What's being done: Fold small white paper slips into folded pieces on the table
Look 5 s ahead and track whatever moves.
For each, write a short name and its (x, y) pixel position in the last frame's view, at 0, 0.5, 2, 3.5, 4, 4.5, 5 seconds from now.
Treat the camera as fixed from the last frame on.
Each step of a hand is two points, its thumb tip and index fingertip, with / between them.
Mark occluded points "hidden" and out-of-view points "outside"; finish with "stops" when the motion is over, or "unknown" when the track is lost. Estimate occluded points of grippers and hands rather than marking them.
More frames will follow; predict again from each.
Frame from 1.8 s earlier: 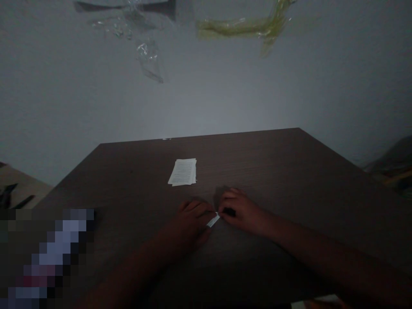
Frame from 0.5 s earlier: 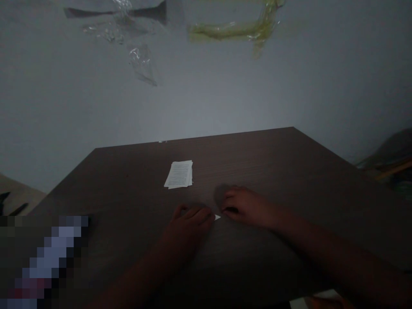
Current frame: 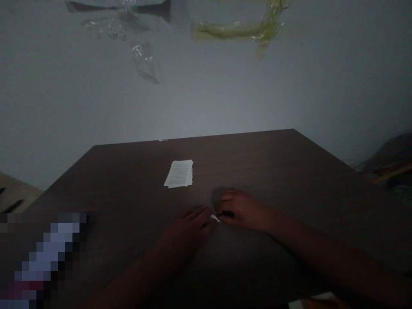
small folded white paper slip: (215, 218) (214, 217) (204, 225) (209, 224) (207, 228) stops
left hand: (200, 228)/(215, 224) (196, 230)/(217, 223) (196, 231)/(207, 216) (204, 226)/(211, 227) stops
right hand: (219, 218)/(220, 218) (217, 215)/(219, 217) (210, 240)/(210, 227) (213, 223)/(212, 225) (212, 221)/(212, 218) (209, 217)/(213, 215) (214, 210)/(217, 210)

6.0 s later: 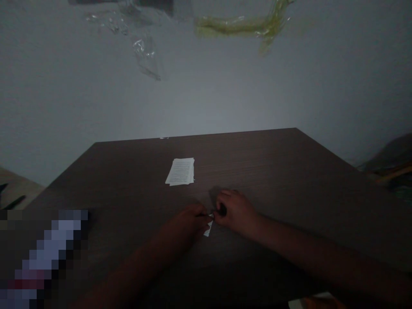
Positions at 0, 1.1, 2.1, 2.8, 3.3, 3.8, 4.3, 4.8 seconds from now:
small folded white paper slip: (209, 226) (208, 223) (202, 203) (203, 209) (210, 213) (212, 214) (212, 212) (214, 211)
left hand: (202, 226)/(211, 226) (200, 227)/(209, 220) (207, 207)/(203, 201) (204, 211)/(205, 189) (211, 219)/(213, 191) (210, 220)/(213, 192) unknown
right hand: (214, 212)/(217, 211) (214, 210)/(213, 207) (213, 211)/(216, 212) (218, 213)/(224, 214) (211, 220)/(215, 215) (208, 212)/(208, 214) (212, 212)/(209, 209) (216, 206)/(218, 203)

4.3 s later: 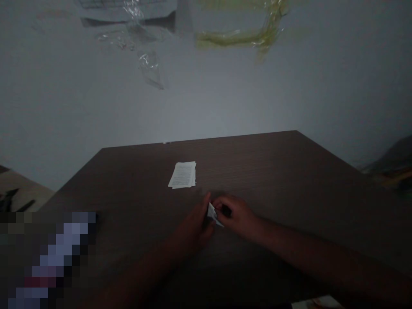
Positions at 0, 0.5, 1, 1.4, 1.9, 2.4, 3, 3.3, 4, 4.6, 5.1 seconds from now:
right hand: (214, 214)/(211, 211) (218, 208)/(220, 205) (215, 218)/(217, 206) (217, 218)/(211, 195) (215, 211)/(213, 193) (216, 206)/(218, 200) (217, 211)/(219, 210) (216, 213)/(214, 214) (217, 222)/(211, 215) (218, 218)/(206, 212) (216, 230)/(206, 212)

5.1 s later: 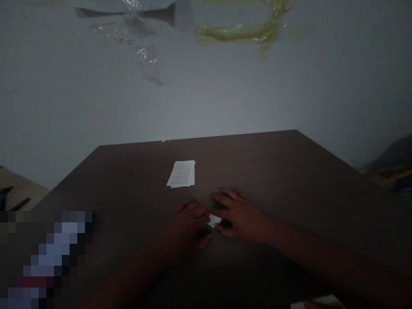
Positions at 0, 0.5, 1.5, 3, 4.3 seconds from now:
left hand: (206, 235)/(211, 230) (201, 231)/(209, 233) (195, 223)/(210, 224) (200, 219)/(203, 222) (204, 218)/(211, 216)
right hand: (215, 230)/(205, 212) (213, 224)/(206, 214) (222, 213)/(230, 220) (213, 219)/(216, 222) (213, 211)/(219, 214)

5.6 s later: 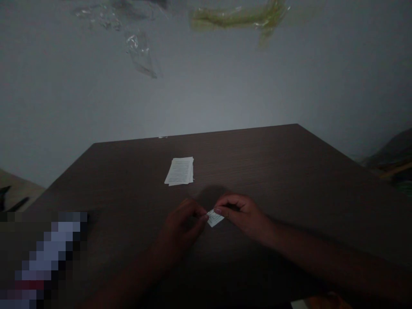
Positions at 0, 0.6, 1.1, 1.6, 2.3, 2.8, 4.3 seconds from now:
left hand: (205, 215)/(203, 222) (205, 214)/(200, 224) (209, 215)/(210, 220) (207, 214)/(209, 219) (204, 219)/(211, 219) (202, 215)/(210, 217) (206, 229)/(210, 216)
right hand: (211, 209)/(214, 214) (211, 209)/(214, 214) (210, 210)/(212, 215) (210, 209)/(211, 214) (213, 217)/(213, 217) (215, 217)/(215, 218) (216, 221)/(215, 220)

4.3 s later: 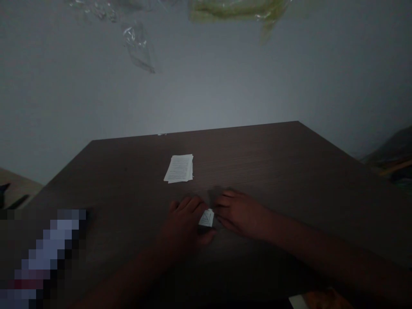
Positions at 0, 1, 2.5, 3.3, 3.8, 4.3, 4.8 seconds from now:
left hand: (205, 227)/(209, 214) (195, 220)/(208, 222) (197, 243)/(211, 236) (204, 223)/(208, 224) (201, 213)/(208, 208) (200, 223)/(207, 225) (202, 233)/(211, 223)
right hand: (215, 219)/(214, 217) (215, 219)/(217, 219) (214, 205)/(214, 206) (218, 209)/(217, 211) (212, 212)/(213, 215) (218, 215)/(223, 218) (214, 226)/(212, 222)

